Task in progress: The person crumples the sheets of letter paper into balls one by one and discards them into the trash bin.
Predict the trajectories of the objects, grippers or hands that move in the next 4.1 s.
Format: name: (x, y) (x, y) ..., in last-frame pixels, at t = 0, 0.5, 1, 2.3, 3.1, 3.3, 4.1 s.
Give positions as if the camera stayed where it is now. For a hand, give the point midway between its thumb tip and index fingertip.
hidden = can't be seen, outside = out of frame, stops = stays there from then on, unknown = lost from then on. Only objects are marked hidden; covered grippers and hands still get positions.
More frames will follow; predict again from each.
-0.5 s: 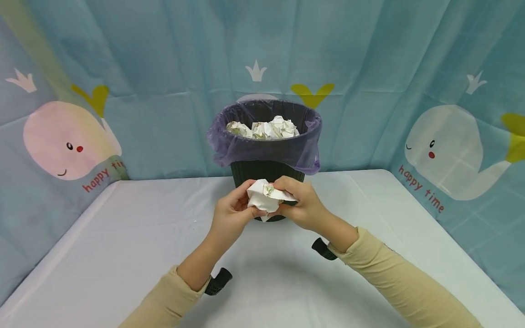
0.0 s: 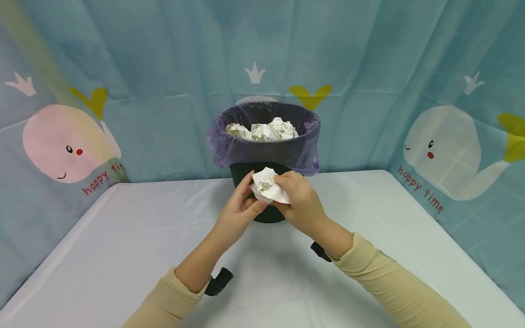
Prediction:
crumpled white paper ball: (269, 186) (261, 196) (264, 201) (264, 215) (262, 203) (263, 204) (270, 209)
left hand: (254, 185) (247, 191) (253, 202) (257, 204) (255, 200) stops
right hand: (265, 193) (262, 199) (268, 199) (261, 221) (258, 210) (261, 207) (268, 204)

